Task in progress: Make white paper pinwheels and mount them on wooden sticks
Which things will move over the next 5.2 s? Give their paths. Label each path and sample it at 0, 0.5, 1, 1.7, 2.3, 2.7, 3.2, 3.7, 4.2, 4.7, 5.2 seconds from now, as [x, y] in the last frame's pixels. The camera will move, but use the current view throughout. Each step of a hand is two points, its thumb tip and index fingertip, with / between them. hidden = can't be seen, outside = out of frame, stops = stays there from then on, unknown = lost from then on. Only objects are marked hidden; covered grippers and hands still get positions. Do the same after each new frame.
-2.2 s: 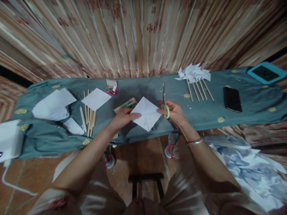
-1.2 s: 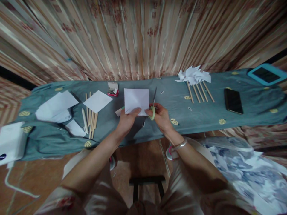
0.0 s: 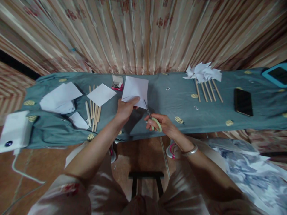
creased white paper square: [135, 92] [136, 93] [135, 93] [137, 94] [139, 95] [141, 95] [141, 96] [141, 96] [139, 95] [140, 94] [151, 103]
scissors with light green handles: [150, 116] [151, 116] [150, 116] [150, 115] [150, 115] [151, 115] [151, 115] [151, 115] [151, 115] [167, 105] [169, 99]
left hand: [140, 97]/[137, 98] [141, 98]/[138, 99] [140, 98]/[137, 99] [142, 100]/[138, 100] [143, 101]/[139, 102] [144, 102]/[140, 104] [144, 102]/[140, 104] [144, 102]/[140, 103] [142, 101]/[139, 101] [142, 101]/[137, 100] [145, 106]/[145, 107]
right hand: [147, 122]/[147, 122] [147, 122]/[147, 122] [147, 123]/[147, 122] [146, 124]/[147, 121] [146, 124]/[147, 121] [146, 125]/[147, 120] [146, 123]/[147, 121] [146, 124]/[147, 121] [146, 124]/[147, 122] [164, 107]/[161, 109] [161, 102]/[163, 102]

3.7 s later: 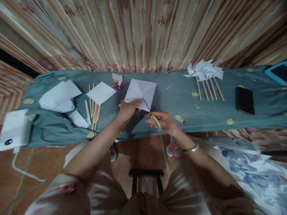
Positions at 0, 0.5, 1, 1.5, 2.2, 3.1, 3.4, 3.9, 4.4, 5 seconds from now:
creased white paper square: [141, 94] [139, 93] [140, 92] [151, 101] [155, 106] [166, 99] [160, 96] [141, 92] stops
scissors with light green handles: [151, 113] [151, 114] [167, 103] [169, 97] [174, 95] [185, 91] [178, 92] [163, 97] [152, 115] [153, 115]
left hand: [144, 101]/[140, 101] [142, 99]/[139, 99] [142, 99]/[137, 98] [145, 105]/[145, 106] [150, 110]/[150, 110] [149, 109]/[148, 110] [158, 109]/[155, 109] [139, 92]/[140, 92] [136, 91]/[139, 92] [136, 93]/[139, 91]
right hand: [146, 122]/[147, 119] [146, 123]/[147, 121] [164, 105]/[161, 108] [161, 100]/[163, 101] [161, 99]/[167, 98] [175, 95]/[180, 93] [167, 94]/[173, 94] [161, 97]/[157, 103] [150, 122]/[148, 121] [151, 121]/[148, 121]

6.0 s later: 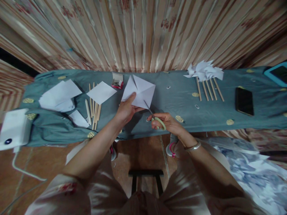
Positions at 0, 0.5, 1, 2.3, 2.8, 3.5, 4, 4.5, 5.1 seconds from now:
creased white paper square: [139, 93] [139, 93] [140, 94] [140, 95] [134, 91] [146, 106] [148, 98] [146, 97] [135, 88]
scissors with light green handles: [153, 115] [153, 115] [152, 114] [151, 113] [153, 114] [167, 99] [168, 99] [163, 103] [153, 113]
left hand: [136, 93]/[139, 92] [136, 94]/[140, 93] [138, 95]/[140, 94] [138, 95]/[139, 95] [131, 92]/[134, 90] [143, 104]/[142, 102] [140, 96]/[146, 97] [146, 100]/[147, 100] [128, 91]/[133, 90]
right hand: [150, 123]/[150, 122] [150, 123]/[149, 122] [149, 122]/[149, 121] [147, 121]/[148, 119] [150, 122]/[150, 121] [160, 103]/[160, 103] [158, 102]/[162, 101] [152, 107]/[156, 104] [150, 117]/[149, 119]

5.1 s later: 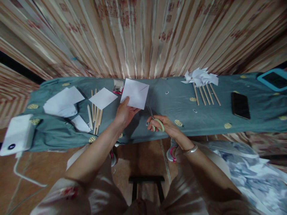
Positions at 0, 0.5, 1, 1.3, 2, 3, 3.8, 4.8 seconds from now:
creased white paper square: [135, 94] [137, 95] [139, 97] [139, 97] [139, 97] [141, 99] stops
left hand: [129, 97]/[133, 96] [131, 99]/[135, 97] [133, 100]/[138, 98] [133, 100]/[138, 99] [133, 100]/[137, 98] [135, 103]/[141, 100] stops
right hand: [150, 121]/[149, 124] [148, 125]/[148, 127] [148, 124]/[148, 126] [148, 124]/[148, 126] [146, 126]/[148, 126] stops

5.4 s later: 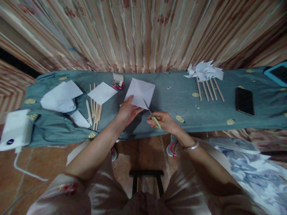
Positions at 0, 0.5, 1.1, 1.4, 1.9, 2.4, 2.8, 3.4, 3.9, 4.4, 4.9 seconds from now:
creased white paper square: [140, 94] [141, 99] [156, 113] stops
scissors with light green handles: [152, 115] [170, 106] [172, 105] [172, 103] [176, 106] stops
green and white glue stick: hidden hidden [133, 101] [133, 101] [133, 101] [133, 101] [133, 101] [134, 101] [135, 99] [162, 98] [164, 102]
white glue stick cap: [123, 106] [123, 106] [123, 106] [123, 106] [123, 106] [123, 106] [123, 106] [124, 106] [124, 104] [139, 109] [136, 108]
left hand: [134, 97]/[139, 95] [135, 100]/[140, 97] [152, 116]/[155, 117] [144, 112]/[144, 104] [150, 119]/[154, 116] [146, 122]/[148, 121] [142, 125]/[145, 123] [130, 110]/[131, 102] [130, 104]/[130, 102] [145, 108]/[145, 108] [136, 109]/[141, 103]
right hand: [146, 123]/[149, 121] [172, 113]/[175, 107] [175, 110]/[175, 106] [172, 106]/[172, 101] [155, 110]/[158, 102] [155, 111]/[158, 102] [155, 111]/[159, 102] [155, 109]/[159, 101] [154, 106]/[154, 99] [160, 97]/[160, 101] [166, 96]/[162, 101]

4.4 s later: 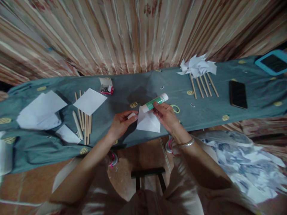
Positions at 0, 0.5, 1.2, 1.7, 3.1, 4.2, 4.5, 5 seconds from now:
green and white glue stick: [155, 103] [158, 106] [160, 107] [158, 109] [157, 110] stops
white glue stick cap: [132, 116] [129, 116] [126, 115] stops
left hand: [138, 116]/[138, 115] [130, 116]/[134, 108] [153, 137]/[155, 122] stops
right hand: [153, 103]/[153, 107] [159, 100]/[156, 106] [151, 115]/[157, 112] [150, 118]/[155, 114] [149, 119]/[153, 114] [146, 119]/[150, 113] [149, 121]/[152, 117] [149, 118]/[152, 113]

